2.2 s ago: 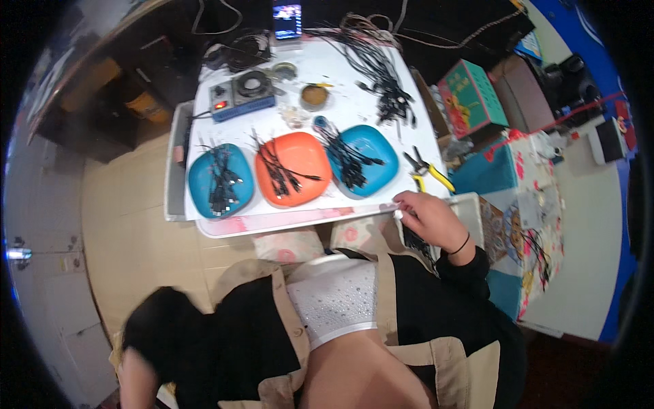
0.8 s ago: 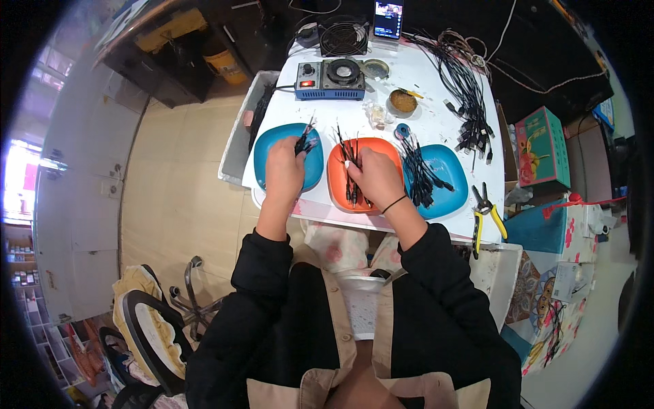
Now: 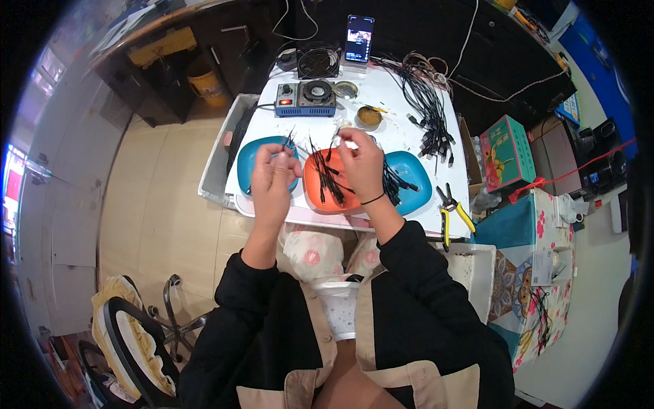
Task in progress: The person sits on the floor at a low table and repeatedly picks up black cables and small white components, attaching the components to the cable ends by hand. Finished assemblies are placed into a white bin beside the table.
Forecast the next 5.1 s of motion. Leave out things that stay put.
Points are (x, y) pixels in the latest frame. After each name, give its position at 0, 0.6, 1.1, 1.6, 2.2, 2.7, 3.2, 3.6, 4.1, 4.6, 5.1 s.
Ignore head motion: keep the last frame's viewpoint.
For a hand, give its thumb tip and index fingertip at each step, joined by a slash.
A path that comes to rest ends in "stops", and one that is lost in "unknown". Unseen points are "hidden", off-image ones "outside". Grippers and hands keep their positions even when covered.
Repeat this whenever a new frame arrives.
bunch of short black cables: (286, 155) (339, 215) (343, 221) (346, 206) (355, 251) (361, 268) (369, 241) (347, 220) (368, 238) (382, 234) (374, 254)
left hand: (283, 152)/(288, 150) (332, 180)/(340, 176) (339, 188)/(346, 181) (346, 200)/(349, 196) (351, 230)/(361, 233) (363, 254)/(367, 249) (372, 242)/(378, 237) (352, 215)/(358, 212) (367, 211)/(376, 200) (381, 231)/(387, 221) (379, 230)/(388, 234)
right hand: (341, 140)/(342, 132) (345, 199)/(350, 195) (348, 207)/(346, 198) (362, 195)/(363, 189) (371, 223)/(369, 212) (384, 246)/(373, 235) (389, 219)/(384, 203) (382, 165)/(388, 167) (384, 220)/(381, 214) (397, 234)/(400, 224) (395, 227)/(393, 221)

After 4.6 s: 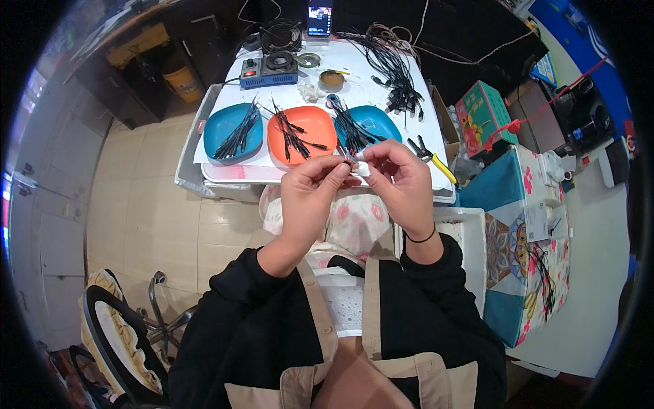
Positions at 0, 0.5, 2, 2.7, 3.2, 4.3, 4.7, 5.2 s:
bunch of short black cables: (345, 172) (340, 195) (319, 178) (327, 178) (330, 226) (356, 219) (378, 221) (379, 226)
long black USB cable: hidden hidden (405, 32) (333, 233) (337, 252) (368, 211) (380, 227) (376, 236)
left hand: (343, 168)/(350, 159) (343, 169)/(353, 172) (326, 163)/(337, 169) (331, 148)/(344, 159) (338, 214)/(348, 224) (357, 231)/(362, 228) (377, 228)/(385, 227) (383, 237)/(388, 230)
right hand: (362, 169)/(364, 159) (359, 163)/(357, 159) (429, 43)/(427, 46) (352, 210)/(349, 199) (421, 133)/(415, 124) (382, 192)/(373, 183) (397, 213)/(394, 205) (401, 220)/(398, 204)

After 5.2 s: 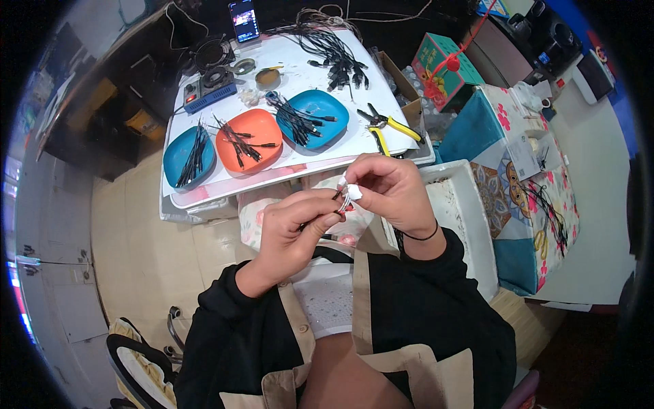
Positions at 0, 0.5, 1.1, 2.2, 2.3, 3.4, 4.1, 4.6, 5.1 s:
bunch of short black cables: (329, 208) (323, 212) (378, 179) (287, 189) (288, 191) (261, 191) (315, 155) (280, 170) (277, 172)
long black USB cable: (319, 220) (309, 224) (324, 227) (556, 215) (555, 219) (546, 210) stops
long black USB cable: hidden hidden hidden hidden hidden (354, 62) (327, 155) (281, 212) (279, 220)
left hand: (337, 218)/(341, 210) (332, 219)/(338, 211) (338, 129)/(348, 128) (262, 155)/(270, 157) (266, 154)/(274, 156) (257, 173)/(266, 177) (310, 113)/(319, 122) (278, 166)/(293, 175) (277, 162)/(288, 153)
right hand: (351, 195)/(344, 180) (349, 193)/(348, 185) (337, 248)/(323, 219) (570, 210)/(574, 211) (573, 210)/(576, 211) (360, 64)/(363, 65) (334, 199)/(338, 193) (319, 153)/(308, 144) (315, 156)/(315, 148)

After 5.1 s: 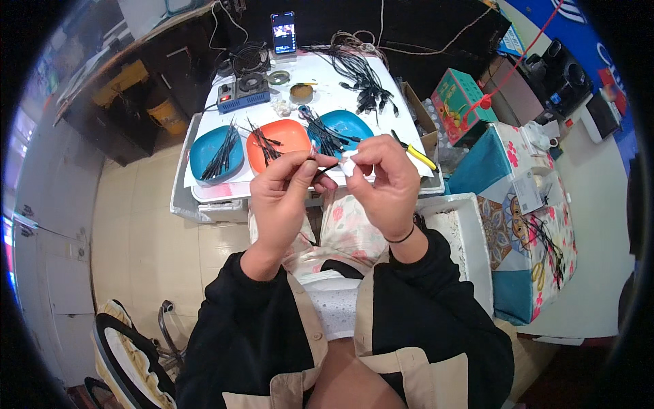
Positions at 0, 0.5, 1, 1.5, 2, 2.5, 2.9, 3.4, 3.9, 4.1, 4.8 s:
bunch of short black cables: (315, 176) (330, 191) (341, 186) (336, 208) (337, 213) (348, 207) (350, 207) (343, 196) (344, 210) (350, 215) (344, 224)
left hand: (316, 167)/(326, 161) (335, 179)/(345, 182) (342, 183)/(352, 182) (340, 190)/(351, 189) (342, 200)/(353, 196) (349, 207)/(358, 211) (351, 208)/(359, 213) (342, 201)/(349, 205) (344, 215)/(349, 218) (345, 217)/(350, 223) (344, 222)/(348, 230)
right hand: (350, 167)/(352, 160) (364, 174)/(361, 161) (357, 181)/(358, 170) (363, 184)/(355, 174) (362, 193)/(353, 181) (364, 197)/(357, 188) (366, 198)/(352, 188) (361, 176)/(353, 178) (354, 206)/(362, 213) (371, 195)/(371, 202) (365, 222)/(362, 210)

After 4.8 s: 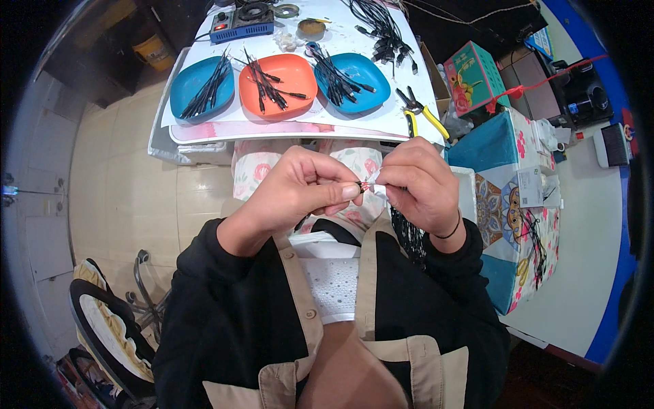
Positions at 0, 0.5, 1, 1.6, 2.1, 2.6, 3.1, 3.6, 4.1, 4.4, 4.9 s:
bunch of short black cables: (356, 188) (352, 180) (308, 182) (340, 200) (330, 213) (346, 204) (333, 211) (341, 208) (332, 197) (338, 203) (330, 217)
left hand: (357, 186)/(358, 196) (341, 188)/(349, 173) (333, 203)/(352, 182) (340, 201)/(348, 197) (334, 207)/(343, 202) (343, 204)/(348, 197) (338, 204)/(349, 200) (334, 212)/(347, 205) (331, 202)/(339, 196) (335, 206)/(343, 198) (330, 200)/(343, 196)
right hand: (379, 189)/(382, 175) (380, 186)/(379, 169) (372, 189)/(363, 188) (368, 198)/(365, 189) (370, 208)/(374, 193) (368, 203)/(357, 199) (360, 206)/(362, 195) (362, 204)/(362, 198) (373, 206)/(368, 189) (363, 202)/(364, 190) (364, 200)/(360, 190)

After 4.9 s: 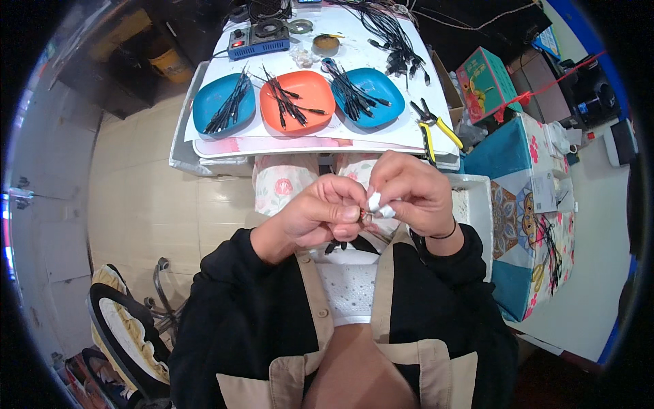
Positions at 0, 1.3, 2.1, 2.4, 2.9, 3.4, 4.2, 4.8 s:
bunch of short black cables: (349, 227) (322, 146) (301, 42) (300, 45) (283, 39) (269, 31) (249, 29) (253, 29)
long black USB cable: hidden hidden (257, 123) (252, 125) (254, 123) (244, 118) (218, 120) (220, 115)
left hand: (350, 211)/(362, 207) (325, 151)/(335, 143) (317, 44)/(317, 41) (312, 48)/(312, 48) (310, 47)/(312, 47) (280, 32)/(282, 28) (252, 32)/(254, 33) (252, 32)/(253, 32)
right hand: (381, 211)/(377, 202) (341, 140)/(343, 134) (350, 163)/(342, 153) (348, 161)/(341, 155) (347, 162)/(340, 156) (342, 166)/(336, 161) (337, 168)/(333, 164) (337, 169)/(334, 165)

